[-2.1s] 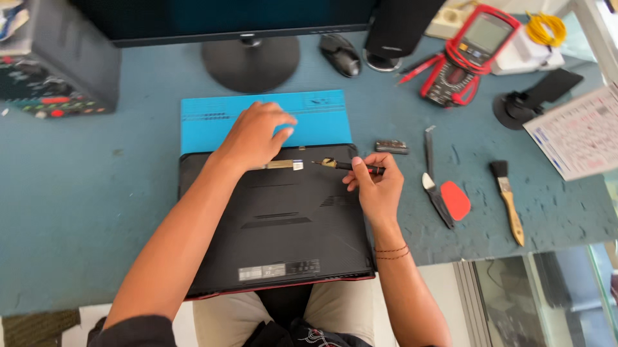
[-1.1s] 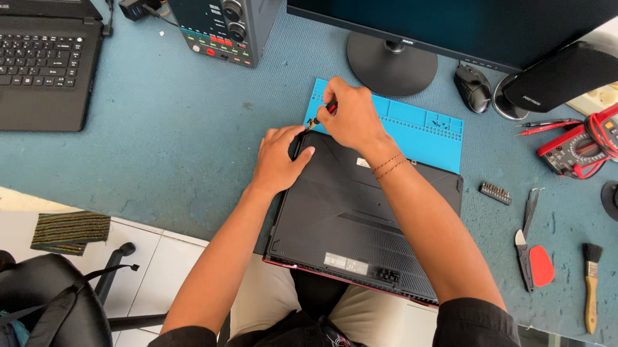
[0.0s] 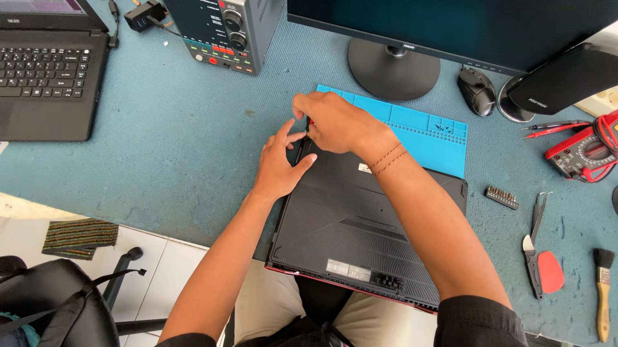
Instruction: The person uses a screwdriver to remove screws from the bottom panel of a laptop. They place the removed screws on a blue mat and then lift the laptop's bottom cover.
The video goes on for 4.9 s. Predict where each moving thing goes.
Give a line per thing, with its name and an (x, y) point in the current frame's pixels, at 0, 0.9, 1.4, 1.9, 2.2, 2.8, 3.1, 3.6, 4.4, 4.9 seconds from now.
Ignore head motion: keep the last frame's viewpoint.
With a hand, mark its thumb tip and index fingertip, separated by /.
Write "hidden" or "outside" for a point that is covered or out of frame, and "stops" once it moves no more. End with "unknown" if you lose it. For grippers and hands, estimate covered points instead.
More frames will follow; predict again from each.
black precision screwdriver: (308, 121) (309, 118) hidden hidden hidden (310, 115) (320, 111) (422, 181) (465, 217) (460, 225)
left hand: (313, 158)/(293, 122) (313, 159)/(295, 123) (313, 157)/(295, 123) (313, 157)/(295, 123) (314, 157)/(295, 123) (314, 156)/(295, 123) (313, 156)/(295, 123) (362, 183)/(360, 170) (435, 193)/(438, 188) (437, 127)/(440, 127)
right hand: (311, 131)/(304, 121) (308, 126)/(302, 113) (305, 115)/(310, 108) (306, 117)/(303, 111) (306, 116)/(307, 107) (313, 119)/(306, 111) (322, 108)/(316, 96) (437, 174)/(431, 178) (486, 221)/(481, 223) (476, 232)/(470, 233)

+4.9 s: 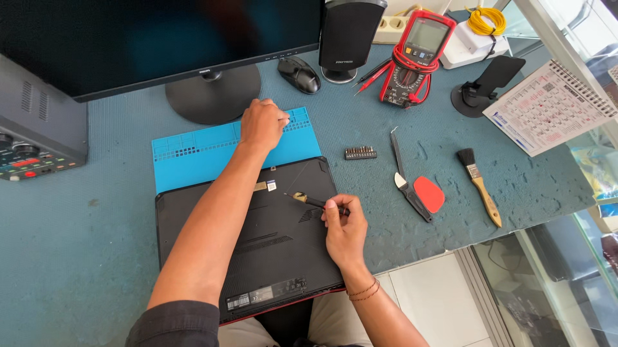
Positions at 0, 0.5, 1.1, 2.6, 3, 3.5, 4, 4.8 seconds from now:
black precision screwdriver: (318, 202) (315, 203) (341, 194) (358, 195) (356, 194) (358, 194) (280, 246) (267, 252)
left hand: (283, 121)/(286, 120) (288, 117)/(288, 120) (257, 133)/(255, 122) (201, 281)/(157, 258) (204, 279)/(159, 256) (204, 277)/(160, 255) (239, 267)/(231, 246) (246, 256)/(251, 256)
right hand: (331, 201)/(331, 204) (330, 202)/(328, 204) (352, 196)/(354, 196) (360, 205)/(361, 197) (359, 203)/(361, 195) (361, 204)/(362, 197) (288, 249)/(277, 244) (264, 257)/(262, 252)

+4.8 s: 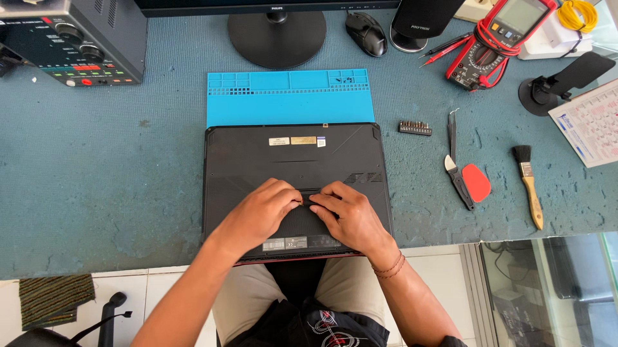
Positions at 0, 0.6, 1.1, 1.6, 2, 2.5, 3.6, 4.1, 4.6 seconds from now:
black precision screwdriver: (317, 200) (316, 196) (319, 201) (317, 199) (322, 195) (352, 178) (380, 169) (413, 166) hidden
left hand: (296, 200)/(298, 202) (298, 191)/(287, 198) (299, 204)/(296, 206) (297, 197)/(290, 203) (296, 187)/(299, 186) (309, 146)/(309, 147) (358, 78)/(362, 80) (312, 88)/(318, 77) (209, 204)/(203, 188)
right hand: (313, 205)/(312, 200) (310, 198)/(308, 191) (314, 204)/(311, 197) (311, 202)/(307, 194) (314, 195)/(313, 189) (352, 181)/(353, 177) (383, 170)/(384, 168) (412, 171)/(416, 166) (392, 137)/(396, 135)

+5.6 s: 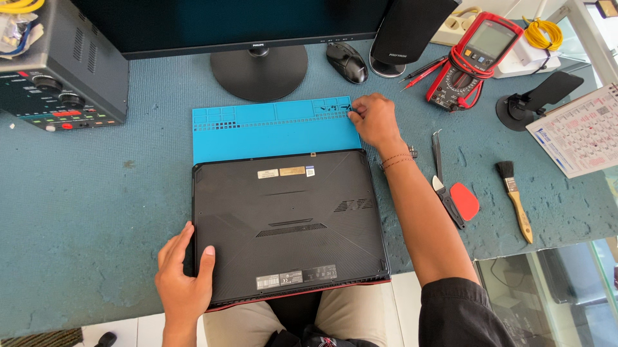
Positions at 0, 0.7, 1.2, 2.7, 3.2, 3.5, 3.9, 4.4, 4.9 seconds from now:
black laptop with red trim: (289, 225) (289, 225) (289, 225) (292, 239) (300, 244) (302, 248) (315, 259) (356, 265) (353, 190)
left hand: (208, 250)/(192, 227) (212, 249)/(191, 224) (204, 274)/(184, 254) (201, 274)/(190, 306) (204, 286)/(190, 321) (204, 289)/(187, 324) (212, 302)/(187, 337) (224, 305)/(241, 279) (87, 303)/(138, 240)
right hand: (351, 114)/(353, 109) (366, 122)/(369, 123) (372, 266)/(389, 255) (370, 253)/(391, 273) (385, 259)/(392, 261) (399, 258)/(410, 279) (421, 278)/(419, 292) (510, 319)/(492, 290) outside

